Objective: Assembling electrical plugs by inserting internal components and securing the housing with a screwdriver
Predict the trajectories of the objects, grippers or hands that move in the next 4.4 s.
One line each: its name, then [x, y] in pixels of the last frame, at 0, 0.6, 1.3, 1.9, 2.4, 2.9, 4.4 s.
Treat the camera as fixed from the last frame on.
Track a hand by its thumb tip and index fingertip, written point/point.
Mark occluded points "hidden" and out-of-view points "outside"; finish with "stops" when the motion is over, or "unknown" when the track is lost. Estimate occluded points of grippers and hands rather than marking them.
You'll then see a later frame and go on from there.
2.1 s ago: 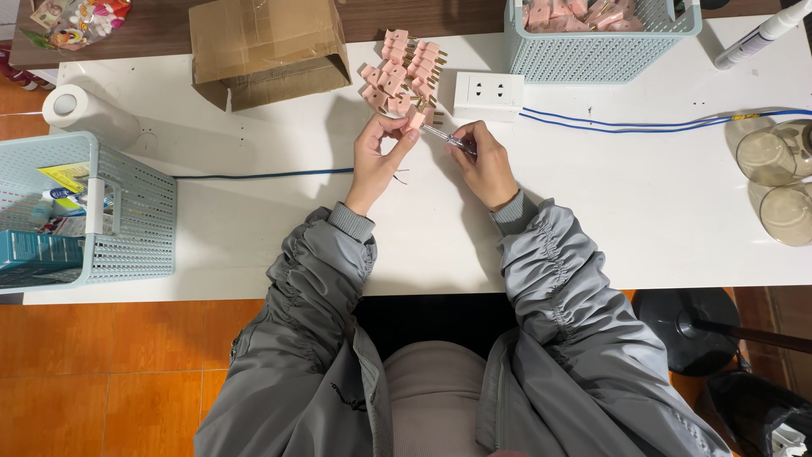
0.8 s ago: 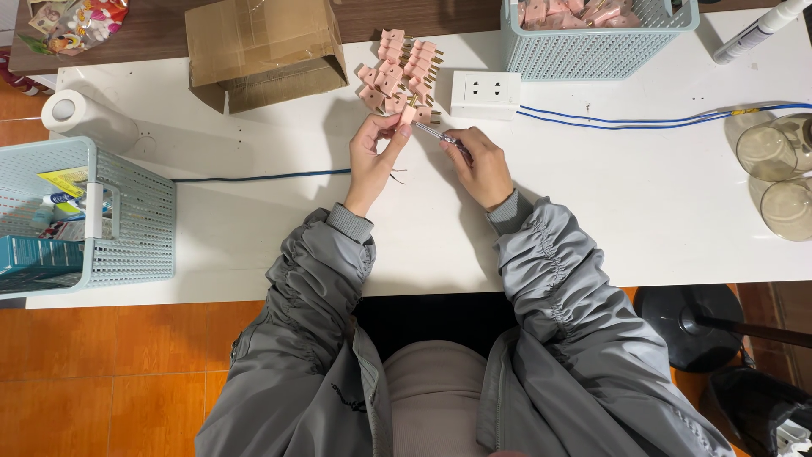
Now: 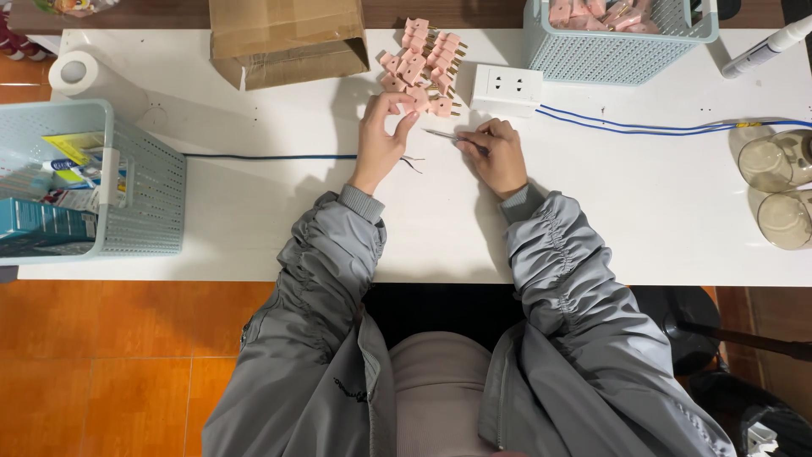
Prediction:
pink two-pin plug: [411, 107] [404, 127] [302, 68] hidden hidden hidden hidden
brown cardboard box: [287, 38] [287, 38] [318, 56] [320, 33] [322, 36] [329, 35] [310, 31]
left hand: [416, 112]/[412, 98] [401, 138]/[396, 116] [261, 31]/[258, 41] [267, 28]/[272, 30] [267, 22]/[268, 0] [273, 32]/[271, 1] [403, 151]/[394, 153]
right hand: [459, 141]/[459, 132] [407, 127]/[405, 113] [301, 73]/[301, 64] [280, 33]/[276, 34] [314, 66]/[313, 46] [405, 103]/[404, 79] [499, 142]/[491, 136]

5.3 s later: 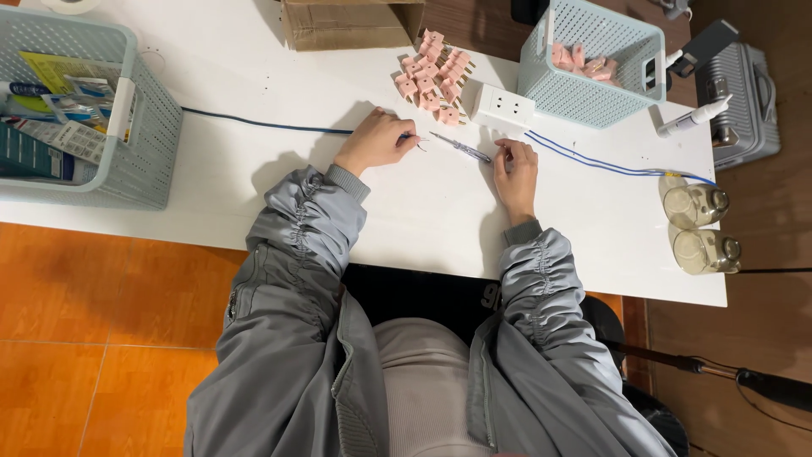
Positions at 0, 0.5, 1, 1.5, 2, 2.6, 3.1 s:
blue cable with stripped ends: [298, 128] [298, 126] [302, 126] [303, 126] [314, 118] [324, 116] [328, 121]
left hand: [417, 138]/[407, 142] [418, 135]/[408, 140] [418, 138]/[410, 139] [416, 138]/[407, 140] [425, 128]/[423, 128] [438, 140]/[435, 141] [441, 138]/[435, 141]
right hand: [503, 151]/[498, 144] [503, 149]/[497, 143] [499, 152]/[494, 145] [497, 151]/[490, 144] [455, 127]/[452, 118] [446, 141]/[447, 138] [447, 142]/[451, 133]

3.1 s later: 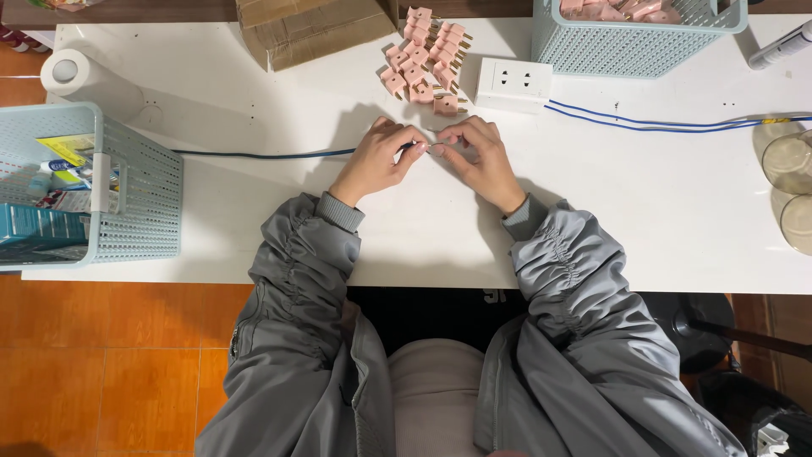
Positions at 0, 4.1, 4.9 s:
blue cable with stripped ends: [294, 156] [303, 138] [303, 160]
left hand: [427, 146]/[421, 149] [362, 388]/[368, 389] [427, 456]/[433, 423]
right hand: [434, 148]/[437, 137] [435, 153]/[441, 152] [441, 163]/[447, 163]

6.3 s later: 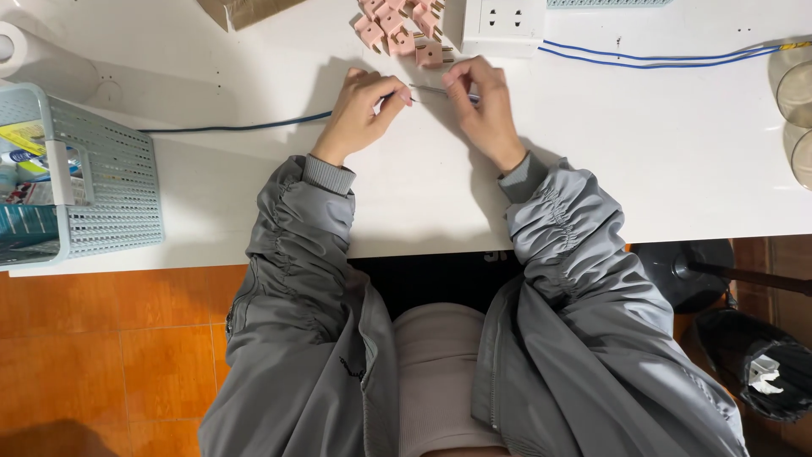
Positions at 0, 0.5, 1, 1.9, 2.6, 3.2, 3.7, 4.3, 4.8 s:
clear-handled tester screwdriver: [447, 93] [447, 93] [486, 60] [471, 79] [445, 95] [438, 104] [435, 110] [445, 102] [445, 101]
blue cable with stripped ends: [266, 124] [266, 122] [257, 103] stops
pink two-pin plug body: [401, 44] [401, 44] [401, 43] [427, 117] [426, 120] [421, 124] [419, 127] [426, 119] [426, 120]
left hand: [404, 91]/[407, 106] [387, 82]/[393, 98] [414, 71]/[411, 29] [434, 124]/[433, 106] [435, 127]/[424, 119] [430, 133]/[418, 122] [433, 136]/[420, 121] [428, 131]/[416, 121] [429, 130]/[419, 119]
right hand: [445, 76]/[447, 82] [428, 95]/[433, 97] [484, 66]/[484, 66] [463, 79]/[469, 61] [437, 100]/[444, 80] [418, 109]/[422, 82] [419, 116]/[413, 92] [439, 102]/[428, 71] [433, 103]/[428, 71]

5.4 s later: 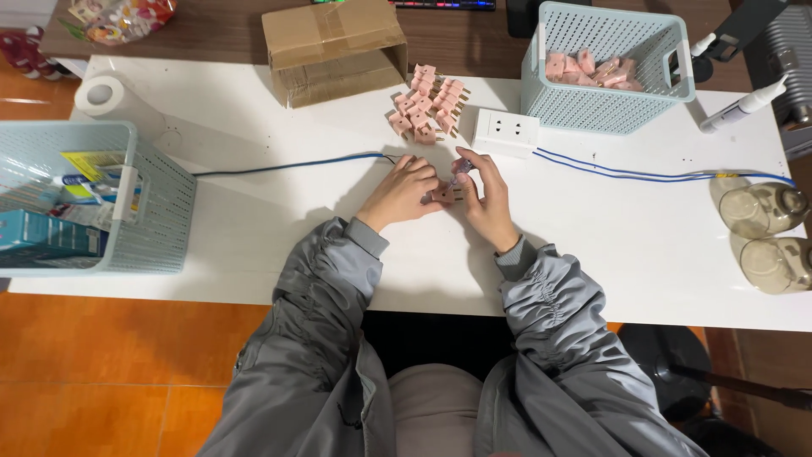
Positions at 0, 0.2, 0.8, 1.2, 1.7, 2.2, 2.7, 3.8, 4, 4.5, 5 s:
right hand: [461, 173]/[459, 149] [449, 177]/[454, 154] [446, 181]/[449, 159] [450, 179]/[453, 156] [443, 179]/[449, 155] [437, 181]/[438, 158] [444, 183]/[439, 168] [453, 179]/[448, 161] [447, 179]/[448, 159] [455, 177]/[451, 154] [449, 183]/[447, 162]

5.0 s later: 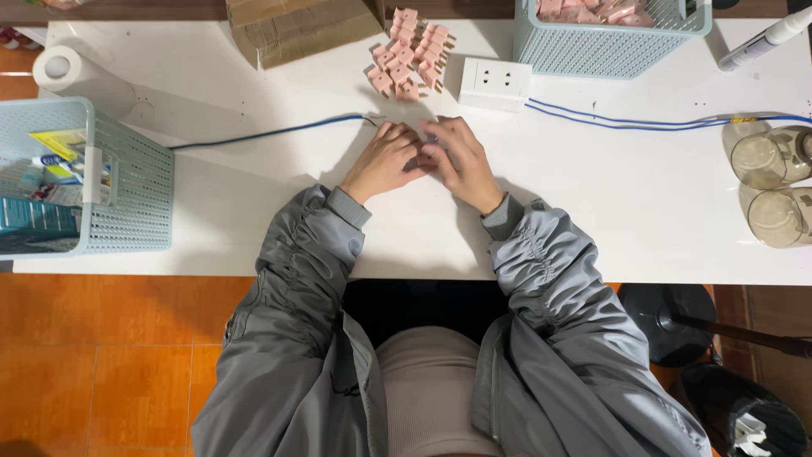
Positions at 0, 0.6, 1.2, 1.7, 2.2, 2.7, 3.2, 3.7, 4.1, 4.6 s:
clear-handled tester screwdriver: [431, 140] [436, 141] [467, 121] [472, 149] [459, 164] [443, 151] [456, 148] [459, 162] [459, 159] [487, 142]
pink two-pin plug body: [422, 160] [422, 161] [430, 152] [412, 132] [373, 101] [376, 101] [414, 144] [423, 163] stops
pink plug cover: hidden hidden hidden hidden hidden hidden [415, 142] [423, 161] [425, 159] [457, 135]
left hand: [431, 169]/[421, 154] [434, 169]/[424, 153] [435, 162]/[423, 153] [406, 116]/[412, 109] [357, 92]/[363, 87] [365, 91]/[372, 80] [413, 130]/[423, 118] [406, 127]/[413, 113] [410, 130]/[416, 115] [429, 172]/[426, 156]
right hand: [428, 147]/[424, 124] [425, 149]/[418, 130] [468, 120]/[469, 90] [449, 142]/[446, 141] [431, 157]/[425, 153] [413, 145]/[406, 134] [422, 156]/[426, 125] [423, 174]/[430, 153] [426, 175]/[429, 152] [460, 147]/[463, 126]

